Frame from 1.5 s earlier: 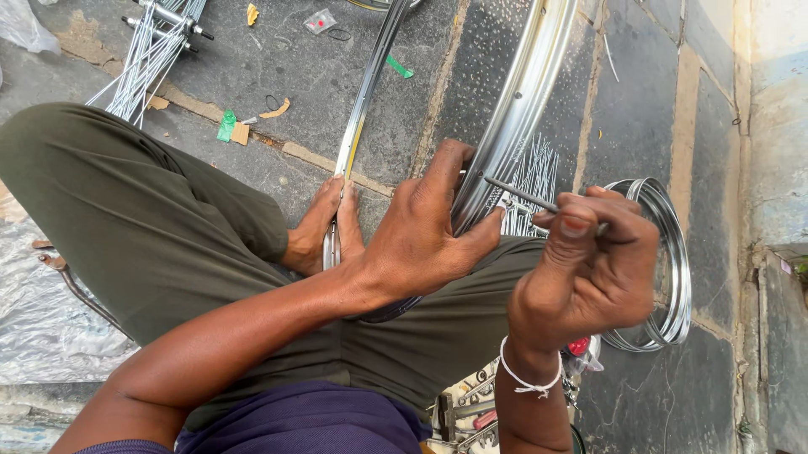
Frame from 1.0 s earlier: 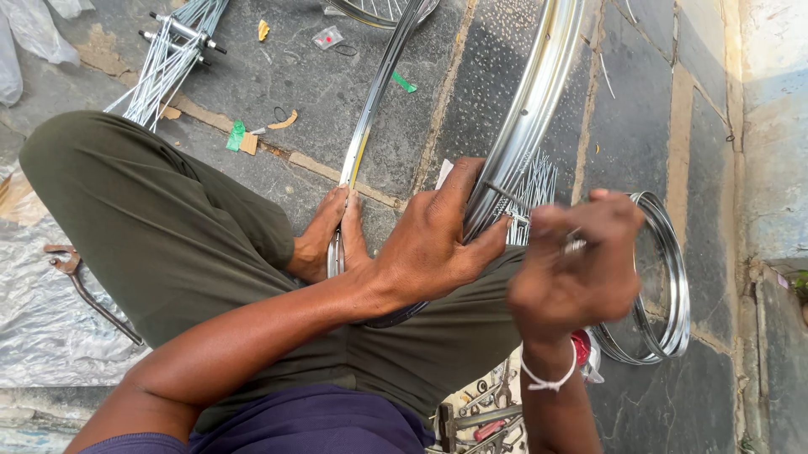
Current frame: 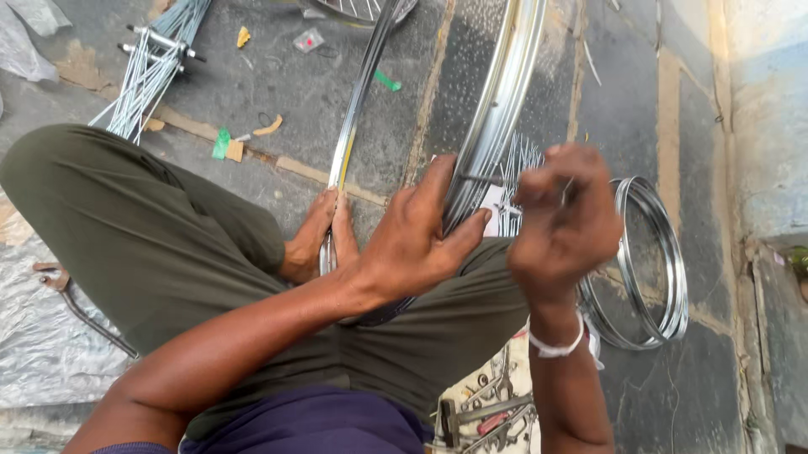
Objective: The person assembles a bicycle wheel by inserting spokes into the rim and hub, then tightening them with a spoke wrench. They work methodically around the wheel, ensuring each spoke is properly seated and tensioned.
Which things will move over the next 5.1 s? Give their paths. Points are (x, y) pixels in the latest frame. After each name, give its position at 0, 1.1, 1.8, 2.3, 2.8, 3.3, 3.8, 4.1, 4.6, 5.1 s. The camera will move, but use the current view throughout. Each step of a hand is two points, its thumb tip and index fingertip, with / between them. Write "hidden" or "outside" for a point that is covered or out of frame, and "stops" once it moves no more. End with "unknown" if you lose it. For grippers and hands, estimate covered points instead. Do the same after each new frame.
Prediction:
chrome bicycle wheel rim: (497, 113) (532, 91) (537, 70) (534, 92) (539, 84) (539, 87) (541, 101) (521, 107) (506, 108) (532, 90)
thin metal rod tool: (511, 185) (522, 179) (801, 243) (547, 203) (524, 195) (510, 185) (529, 176) (520, 177) (685, 224) (570, 185)
left hand: (488, 213)/(465, 156) (491, 221)/(473, 183) (527, 165)/(497, 109) (502, 230)/(486, 164) (500, 232)/(491, 161) (488, 229)/(486, 149) (491, 231)/(494, 158) (488, 227)/(486, 151) (498, 212)/(470, 155) (497, 229)/(483, 141)
right hand: (549, 182)/(549, 183) (498, 189)/(513, 189) outside (577, 204)/(568, 207) (539, 189)/(546, 192) (490, 178)/(508, 184) (536, 157)/(545, 166) (512, 149)/(530, 154) (772, 302)/(743, 246) (606, 198)/(602, 191)

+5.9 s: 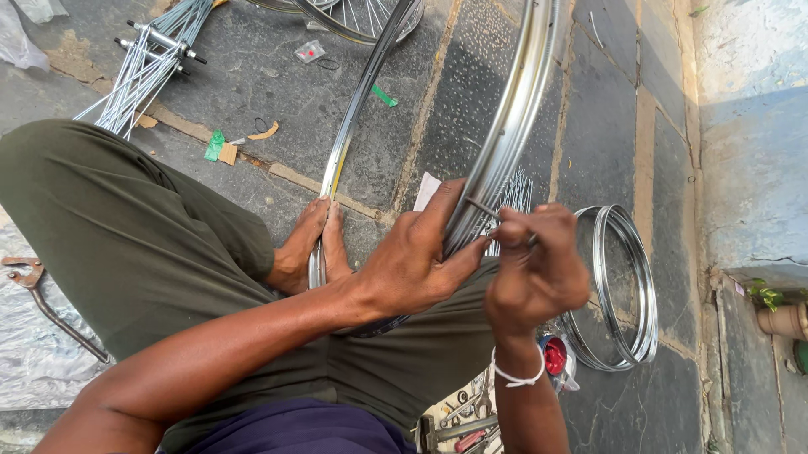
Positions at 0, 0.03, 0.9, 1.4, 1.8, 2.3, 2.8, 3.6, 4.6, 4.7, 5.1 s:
chrome bicycle wheel rim: (511, 126) (513, 130) (471, 163) (499, 108) (520, 118) (517, 116) (519, 133) (460, 139) (516, 107) (521, 107) (514, 101)
thin metal rod tool: (495, 216) (500, 213) (480, 238) (545, 211) (521, 202) (500, 193) (512, 200) (458, 186) (560, 202) (544, 200) (523, 196)
left hand: (479, 250)/(476, 189) (480, 250)/(476, 187) (442, 255)/(452, 206) (487, 215)/(467, 153) (481, 241)/(472, 167) (475, 234)/(471, 172) (477, 247)/(479, 184) (441, 241)/(439, 184) (496, 217)/(483, 152) (492, 221)/(475, 149) (486, 228)/(468, 154)
right hand: (498, 225)/(504, 217) (499, 219)/(505, 213) (464, 227)/(487, 214) (576, 214)/(565, 207) (538, 195)/(540, 205) (490, 192)/(500, 194) (494, 183)/(503, 178) (444, 196)/(468, 178) (598, 208)/(592, 206) (574, 203)/(569, 199) (547, 199)/(548, 197)

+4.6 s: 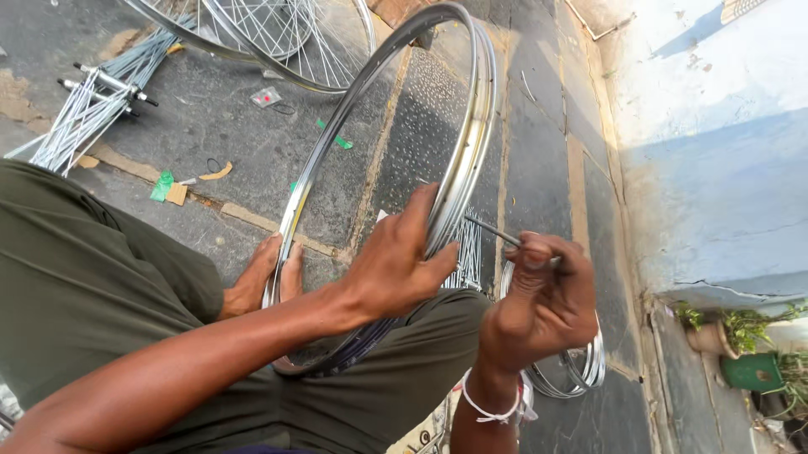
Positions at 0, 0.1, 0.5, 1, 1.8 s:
chrome bicycle wheel rim: (467, 151) (472, 151) (465, 146) (467, 160) (439, 163)
thin metal rod tool: (508, 238) (494, 236) (475, 233) (449, 248) (463, 198)
left hand: (453, 250)/(440, 190) (450, 254)/(433, 187) (445, 261)/(426, 192) (438, 278)/(427, 207) (418, 258)/(410, 198)
right hand: (538, 244)/(535, 241) (519, 240)/(515, 235) (496, 235)/(497, 233) (476, 240)/(478, 240) (460, 209)/(467, 209)

